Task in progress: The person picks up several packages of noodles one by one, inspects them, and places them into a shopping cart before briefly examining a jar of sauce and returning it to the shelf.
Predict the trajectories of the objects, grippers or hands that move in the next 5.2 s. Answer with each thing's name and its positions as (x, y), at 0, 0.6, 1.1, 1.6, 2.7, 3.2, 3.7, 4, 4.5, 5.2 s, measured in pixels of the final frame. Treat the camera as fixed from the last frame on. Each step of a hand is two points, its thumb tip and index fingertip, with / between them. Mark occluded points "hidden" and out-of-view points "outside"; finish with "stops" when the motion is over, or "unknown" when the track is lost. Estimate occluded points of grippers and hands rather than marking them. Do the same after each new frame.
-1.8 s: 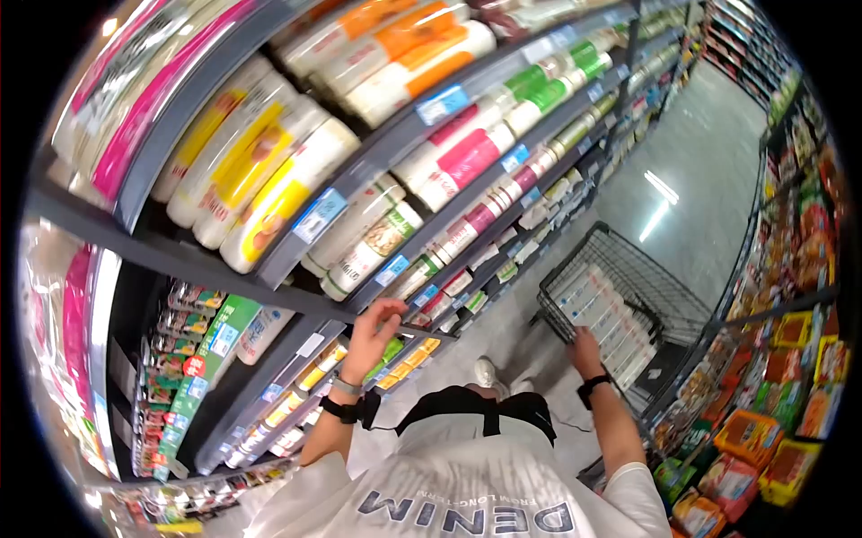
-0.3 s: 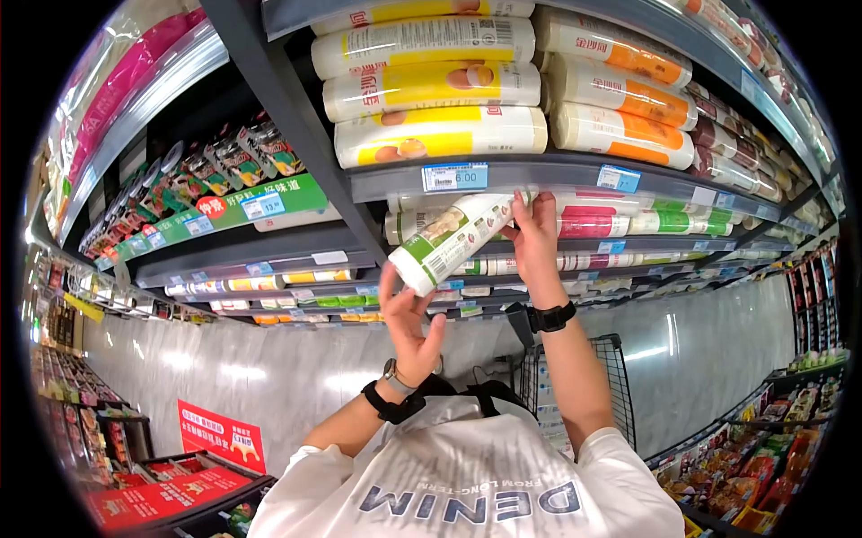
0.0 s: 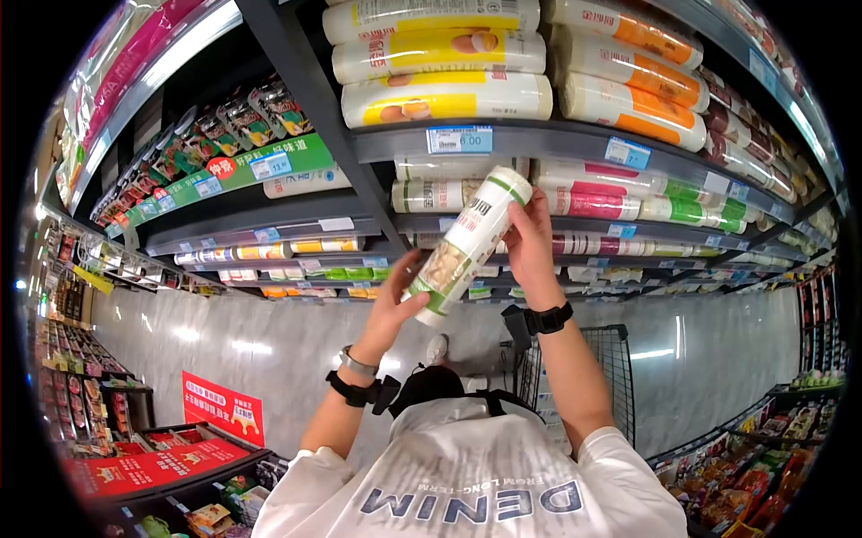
white and green mushroom noodle roll: (467, 245) (508, 293) (476, 295) (521, 331) (569, 461) (552, 462) (554, 454) hidden hidden hidden
left hand: (427, 291)/(414, 247) (495, 330)/(489, 289) (470, 312)/(493, 263) (506, 342)/(508, 338) (553, 403)/(561, 390) (541, 399)/(539, 389) (530, 364)/(534, 350) (491, 285)/(500, 274) (431, 226)/(441, 215) (424, 223)/(434, 202)
right hand: (512, 201)/(520, 185) (530, 250)/(515, 236) (454, 320)/(479, 248) (557, 309)/(542, 303) (577, 454)/(579, 462) (555, 461)/(555, 468) (562, 441)/(555, 441) (578, 358)/(578, 351) (480, 182)/(491, 156) (468, 188)/(475, 156)

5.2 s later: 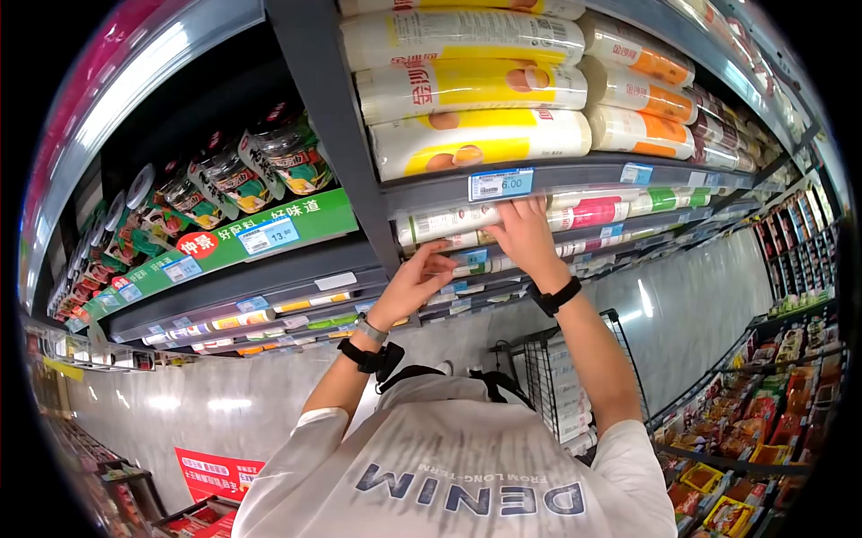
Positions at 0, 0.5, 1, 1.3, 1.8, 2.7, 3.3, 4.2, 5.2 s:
white and green mushroom noodle roll: (465, 218) (530, 297) (614, 337) (625, 374) (649, 408) (646, 398) (643, 404) (615, 422) (567, 439)
left hand: (450, 269)/(451, 244) (497, 299)/(512, 311) (586, 369)/(595, 338) (593, 404)/(600, 363) (618, 409)/(636, 373) (635, 404)/(626, 392) (636, 412)/(627, 399) (609, 403)/(608, 392) (508, 393)/(492, 380)
right hand: (488, 224)/(494, 191) (556, 298)/(558, 283) (654, 333)/(635, 314) (650, 358)/(639, 344) (646, 428)/(671, 388) (673, 376)/(657, 370) (665, 383)/(650, 373) (641, 409)/(640, 407) (587, 417)/(597, 417)

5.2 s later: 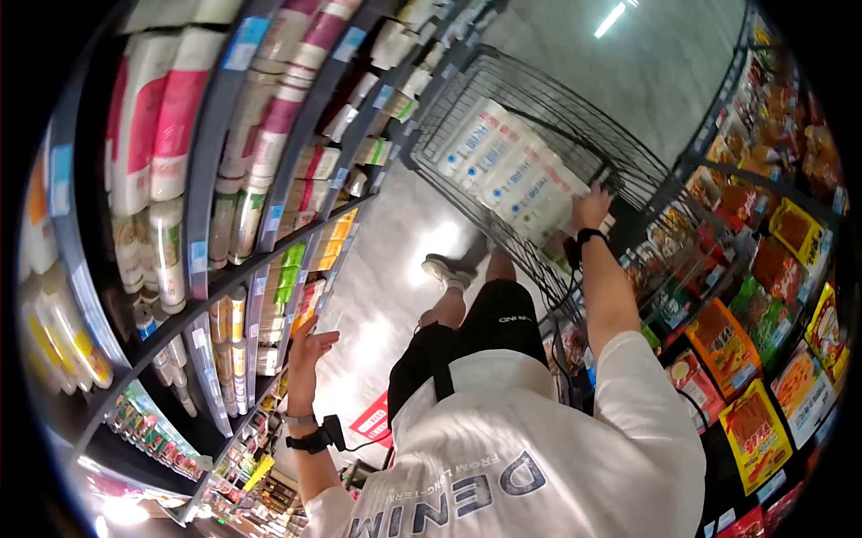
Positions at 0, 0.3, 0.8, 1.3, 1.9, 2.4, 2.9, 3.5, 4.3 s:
white and green mushroom noodle roll: (168, 254) (168, 254) (169, 251) (199, 311) (271, 286) (402, 427) (466, 265) (484, 248) (420, 226)
left hand: (316, 335)/(316, 315) (250, 332)/(242, 312) (178, 279)/(145, 268) (176, 338)/(159, 334) (166, 236)/(210, 194) (406, 511)/outside (342, 98)/(442, 98) (365, 104)/(472, 97) (319, 126)/(380, 118)
right hand: (578, 191)/(596, 182) (534, 168)/(534, 172) (398, 182)/(399, 172) (209, 331)/(206, 284) (284, 359)/(270, 303) (363, 366)/(340, 303) (506, 363)/(434, 317) (532, 291)/(458, 279) (430, 390)/(422, 267)

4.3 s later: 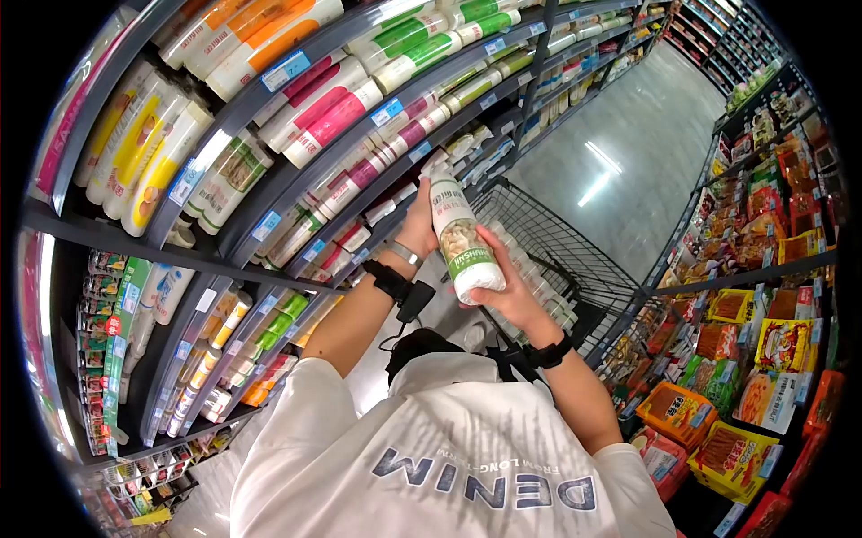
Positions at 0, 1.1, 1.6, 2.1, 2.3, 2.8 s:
white and green mushroom noodle roll: (463, 237) (512, 240) (554, 263) (536, 312) (531, 311) (526, 312)
left hand: (422, 173)/(453, 183) (524, 248)/(515, 224) (475, 222)/(479, 199) (351, 263)/(359, 259) (352, 273)/(360, 272) (341, 293)/(346, 291)
right hand: (471, 289)/(479, 224) (501, 257)/(533, 202) (563, 235)/(581, 223) (540, 286)/(558, 284) (543, 291)/(553, 287) (542, 292)/(559, 280)

